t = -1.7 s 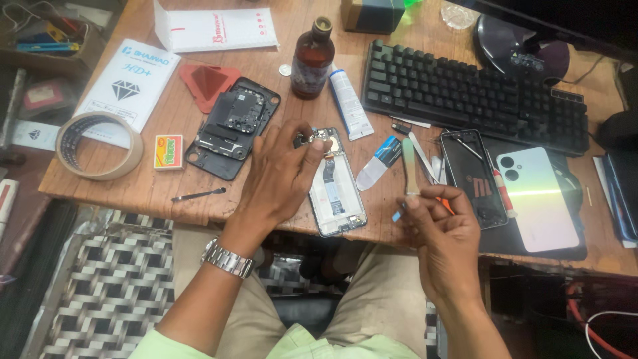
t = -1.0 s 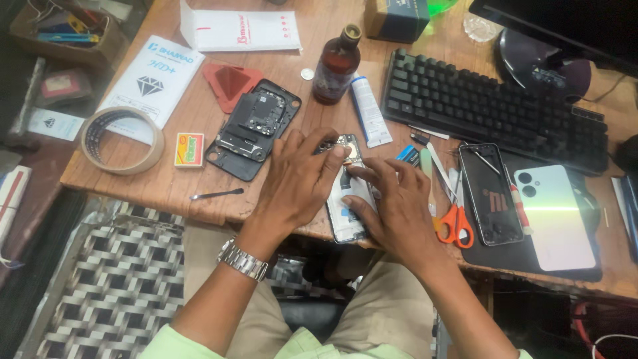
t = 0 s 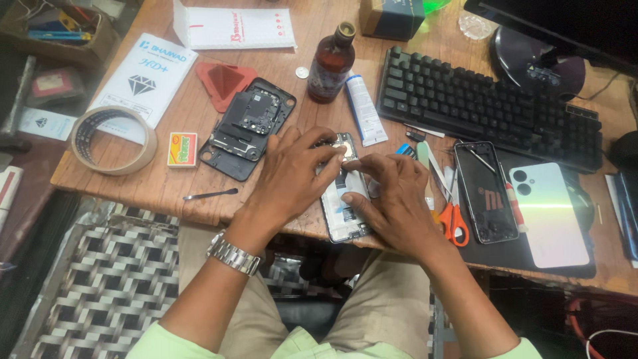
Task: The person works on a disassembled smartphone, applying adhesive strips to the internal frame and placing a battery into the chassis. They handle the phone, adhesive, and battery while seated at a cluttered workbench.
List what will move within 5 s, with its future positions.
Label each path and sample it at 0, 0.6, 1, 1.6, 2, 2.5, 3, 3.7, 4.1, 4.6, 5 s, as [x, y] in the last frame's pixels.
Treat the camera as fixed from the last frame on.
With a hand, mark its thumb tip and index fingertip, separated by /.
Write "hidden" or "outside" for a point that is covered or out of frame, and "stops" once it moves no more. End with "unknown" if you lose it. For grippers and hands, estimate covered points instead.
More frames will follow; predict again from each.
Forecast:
clear adhesive strip with blue tab: [366, 186] hidden hidden hidden [366, 180] [365, 174] [355, 165] [339, 151] [332, 156] [342, 161] [342, 164]
left hand: [338, 163]/[339, 154] [337, 179]/[341, 155] [336, 179]/[340, 155] [334, 178]/[339, 155] [334, 178]/[340, 154] [334, 177]/[337, 155] [344, 159]/[347, 173] [323, 152]/[329, 162] [322, 164]/[314, 162] [336, 172]/[329, 175] [337, 172]/[329, 174]
right hand: [345, 201]/[362, 158] [351, 203]/[368, 159] [352, 203]/[360, 161] [370, 177]/[388, 155] [376, 164]/[381, 152] [373, 158]/[377, 149] [378, 152]/[386, 133] [357, 169]/[365, 146] [344, 202]/[340, 176] [345, 210]/[343, 174] [345, 210]/[345, 176]

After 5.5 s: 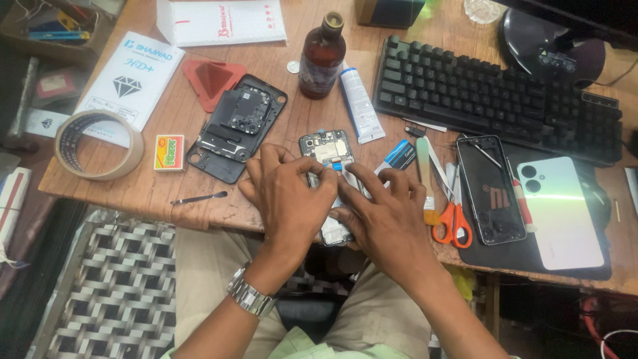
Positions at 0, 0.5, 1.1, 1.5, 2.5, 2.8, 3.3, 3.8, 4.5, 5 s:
left hand: [331, 174]/[322, 173] [332, 175]/[320, 174] [321, 195]/[310, 165] [320, 199]/[323, 169] [321, 201]/[318, 178] [321, 201]/[320, 171] [317, 172]/[318, 136] [320, 174]/[330, 160] [323, 175]/[324, 161] [324, 173]/[322, 162]
right hand: [338, 215]/[338, 181] [338, 217]/[340, 179] [351, 205]/[344, 165] [362, 205]/[344, 162] [357, 198]/[336, 168] [355, 196]/[334, 169] [354, 193]/[344, 168] [347, 183]/[346, 157] [345, 184]/[341, 163] [358, 188]/[339, 162]

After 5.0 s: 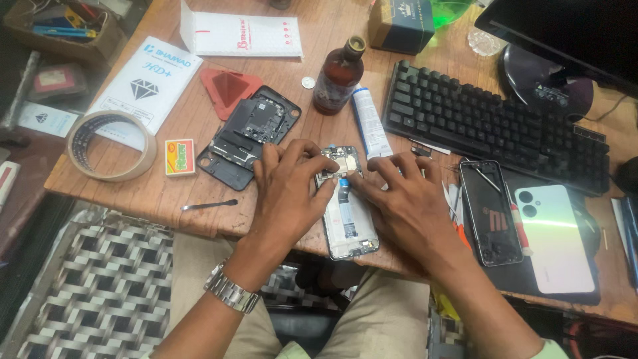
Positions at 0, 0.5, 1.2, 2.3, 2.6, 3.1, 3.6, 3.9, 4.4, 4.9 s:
right hand: [366, 200]/[349, 175] [376, 203]/[357, 176] [374, 199]/[355, 176] [363, 193]/[355, 174] [364, 194]/[352, 174] [364, 199]/[348, 175] [364, 193]/[350, 174] [365, 196]/[351, 173] [363, 194]/[352, 175] [358, 184]/[354, 173]

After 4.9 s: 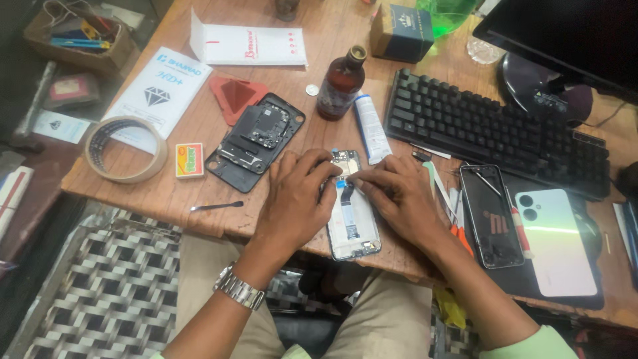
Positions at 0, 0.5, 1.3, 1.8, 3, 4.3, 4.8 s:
right hand: [360, 187]/[356, 176] [355, 193]/[350, 181] [364, 207]/[356, 189] [361, 210]/[354, 191] [356, 218]/[348, 193] stops

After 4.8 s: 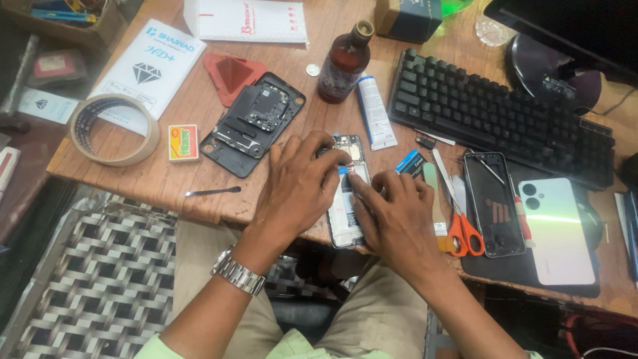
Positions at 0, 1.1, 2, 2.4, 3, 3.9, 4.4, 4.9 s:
left hand: [335, 172]/[344, 161] [337, 172]/[344, 162] [329, 189]/[347, 164] [329, 188]/[344, 164] [334, 189]/[347, 164] [334, 181]/[345, 162] [342, 188]/[346, 162] [343, 189]/[346, 163]

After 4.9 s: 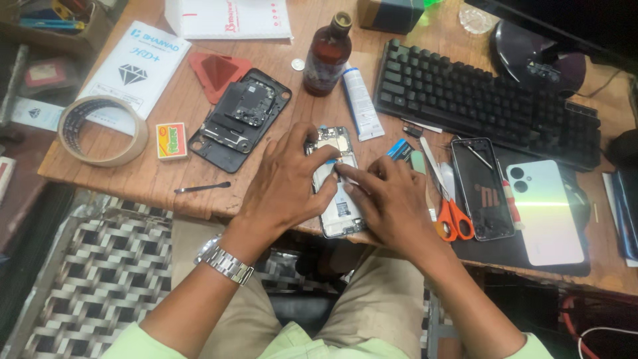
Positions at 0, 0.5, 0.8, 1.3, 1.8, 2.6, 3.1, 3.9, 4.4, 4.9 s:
left hand: [333, 180]/[335, 154] [332, 179]/[333, 156] [328, 180]/[332, 156] [331, 180]/[334, 156] [332, 180]/[333, 156] [331, 180]/[333, 155] [331, 180]/[335, 155] [326, 174]/[325, 145] [324, 175]/[323, 145] [321, 168]/[319, 149]
right hand: [350, 193]/[341, 168] [356, 205]/[351, 186] [357, 201]/[357, 179] [364, 204]/[369, 190] [360, 199]/[363, 187] [361, 198]/[362, 184] [360, 193]/[363, 180] [351, 175]/[344, 163] [366, 177]/[363, 162] [347, 195]/[341, 169]

